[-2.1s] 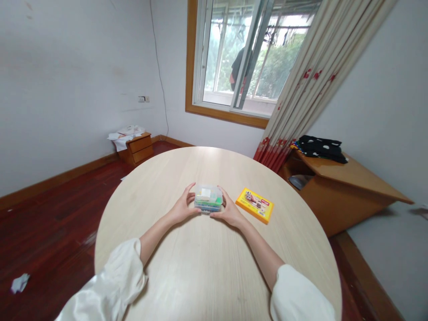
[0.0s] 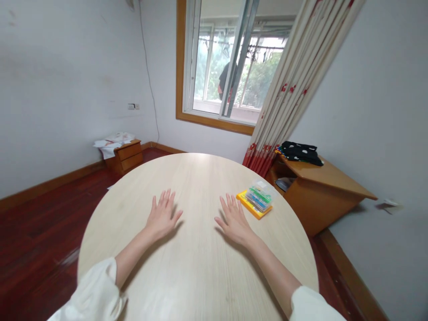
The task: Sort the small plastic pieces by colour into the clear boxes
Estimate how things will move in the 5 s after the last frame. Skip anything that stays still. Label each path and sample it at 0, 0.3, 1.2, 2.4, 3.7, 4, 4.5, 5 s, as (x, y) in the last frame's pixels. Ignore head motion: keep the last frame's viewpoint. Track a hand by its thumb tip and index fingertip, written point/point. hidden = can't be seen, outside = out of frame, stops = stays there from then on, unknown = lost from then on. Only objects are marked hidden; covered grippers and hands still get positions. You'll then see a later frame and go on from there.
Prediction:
small clear plastic box: (261, 185) (261, 185) (261, 185) (261, 185) (195, 209) (197, 207) (200, 212) (169, 192)
clear plastic box: (260, 193) (260, 193) (260, 193) (260, 193) (260, 193) (260, 193) (260, 193) (241, 187)
left hand: (180, 210)/(174, 193) (183, 228)/(178, 209) (162, 210)/(155, 221) (156, 206)/(145, 217) (198, 206)/(199, 202) (200, 218)/(201, 202) (199, 222)/(207, 207) (166, 191)/(159, 192)
right hand: (216, 219)/(220, 199) (204, 226)/(209, 209) (224, 211)/(221, 209) (248, 196)/(266, 184) (207, 206)/(202, 207) (213, 203)/(209, 202) (212, 204)/(210, 196) (239, 196)/(247, 186)

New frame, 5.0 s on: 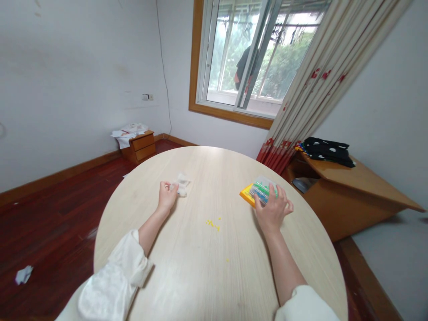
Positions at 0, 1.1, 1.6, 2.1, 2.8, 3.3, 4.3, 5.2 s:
clear plastic box: (265, 187) (263, 192) (208, 205) (205, 207) (211, 207) (215, 219) (211, 196) (206, 192)
left hand: (178, 184)/(170, 185) (180, 193)/(180, 193) (210, 206)/(211, 198) (213, 211)/(208, 202) (212, 216)/(211, 194) (214, 236)/(222, 204) (206, 205)/(199, 190) (195, 202)/(197, 193)
right hand: (257, 195)/(267, 185) (258, 194)/(269, 190) (210, 212)/(214, 204) (211, 217)/(211, 199) (225, 209)/(219, 202) (231, 204)/(225, 205) (217, 207)/(214, 207) (229, 201)/(226, 193)

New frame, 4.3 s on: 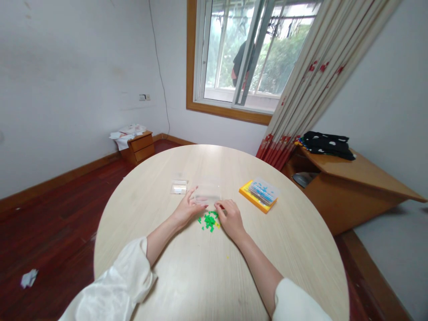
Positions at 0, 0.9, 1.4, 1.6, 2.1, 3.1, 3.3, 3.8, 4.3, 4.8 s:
small clear plastic box: (179, 186) (179, 186) (170, 185) (169, 188) stops
clear plastic box: (207, 194) (204, 190) (189, 187) stops
clear plastic box: (263, 190) (263, 190) (261, 191) (256, 192) (205, 205) (214, 216) (197, 193) (210, 191) (212, 192) (212, 187)
left hand: (205, 204)/(198, 188) (194, 201)/(196, 192) (184, 194)/(181, 193) (192, 194)/(191, 189) (209, 208)/(207, 201) (216, 233)/(220, 204) (206, 204)/(199, 188) (205, 204)/(197, 187) (192, 204)/(194, 192) (194, 203)/(194, 193)
right hand: (216, 205)/(213, 205) (228, 199)/(224, 191) (259, 191)/(269, 190) (250, 192)/(258, 187) (207, 212)/(204, 197) (227, 198)/(225, 191) (229, 197)/(233, 187) (218, 201)/(215, 202) (218, 203)/(217, 196) (245, 194)/(250, 185)

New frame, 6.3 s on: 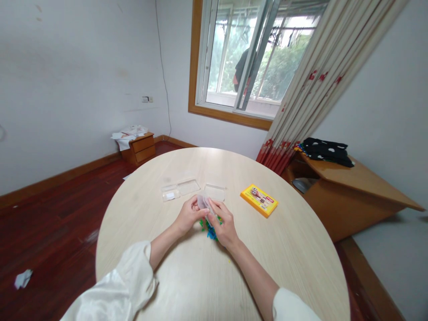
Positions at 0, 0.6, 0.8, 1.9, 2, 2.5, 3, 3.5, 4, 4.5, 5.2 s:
small clear plastic box: (171, 192) (171, 192) (171, 192) (171, 192) (171, 192) (168, 189) (162, 189) (157, 190) stops
clear plastic box: (189, 185) (189, 185) (189, 185) (189, 185) (189, 185) (188, 186) (186, 190) (182, 189) (176, 190) stops
clear plastic box: (205, 206) (212, 211) (214, 208) (213, 198) (221, 198) (235, 198) (230, 195) (226, 195) stops
yellow plastic case: (259, 201) (259, 201) (259, 201) (259, 201) (259, 201) (259, 201) (259, 201) (260, 198) (259, 200) (242, 204) (222, 207)
left hand: (211, 210)/(208, 202) (209, 212)/(210, 203) (211, 216)/(211, 196) (208, 207)/(201, 191) (205, 204)/(199, 189) (185, 199)/(186, 190) (187, 199)/(186, 198) (193, 199)/(201, 193) (187, 196)/(195, 190) (213, 210)/(212, 197) (206, 214)/(210, 203)
right hand: (208, 213)/(206, 199) (225, 204)/(215, 201) (228, 201)/(221, 199) (211, 211)/(207, 208) (220, 206)/(215, 205) (238, 204)/(236, 203) (234, 207)/(228, 202) (251, 202)/(259, 192) (253, 206)/(266, 202) (240, 212)/(249, 205) (246, 213)/(238, 208)

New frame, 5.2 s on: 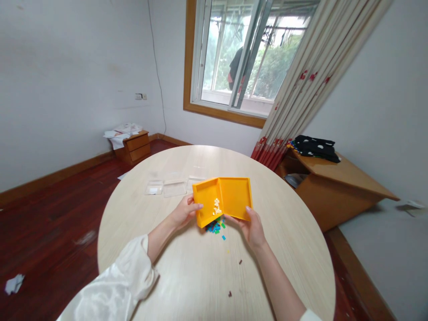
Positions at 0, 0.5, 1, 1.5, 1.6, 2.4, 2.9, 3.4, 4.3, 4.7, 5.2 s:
yellow plastic case: (221, 200) (229, 200) (231, 202) (232, 201) (231, 197) (274, 200) (260, 193) stops
pile of small coloured plastic pieces: (216, 226) (216, 226) (216, 226) (216, 226) (216, 226) (216, 226) (216, 226) (216, 226) (210, 220) (215, 221) (206, 217)
left hand: (206, 207)/(209, 198) (204, 209)/(208, 202) (205, 213)/(210, 205) (206, 210)/(210, 202) (206, 207)/(208, 199) (193, 192)/(195, 192) (190, 191)/(193, 192) (191, 193)/(191, 195) (192, 195)/(192, 197) (209, 225)/(211, 204) (206, 220)/(214, 213)
right hand: (243, 206)/(236, 202) (248, 201)/(245, 199) (247, 201)/(244, 201) (245, 203)/(243, 201) (242, 204)/(242, 201) (285, 198)/(284, 205) (272, 194)/(273, 200) (271, 217)/(269, 209) (210, 221)/(206, 206) (240, 224)/(242, 209) (202, 221)/(204, 205)

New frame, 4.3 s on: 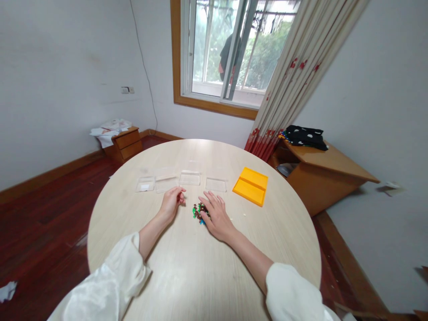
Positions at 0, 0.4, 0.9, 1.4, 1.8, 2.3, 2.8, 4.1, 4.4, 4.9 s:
left hand: (184, 189)/(185, 191) (202, 217)/(204, 197) (199, 213)/(207, 206) (198, 208)/(202, 203) (190, 201)/(194, 199) (187, 206)/(193, 207) (191, 202)/(193, 205) (193, 216)/(203, 209) (194, 213)/(201, 206) (193, 209)/(199, 204)
right hand: (203, 214)/(199, 199) (233, 214)/(235, 199) (196, 214)/(198, 198) (203, 209)/(198, 198) (208, 204)/(204, 195) (210, 203)/(205, 196) (209, 202)/(205, 196) (213, 204)/(207, 205) stops

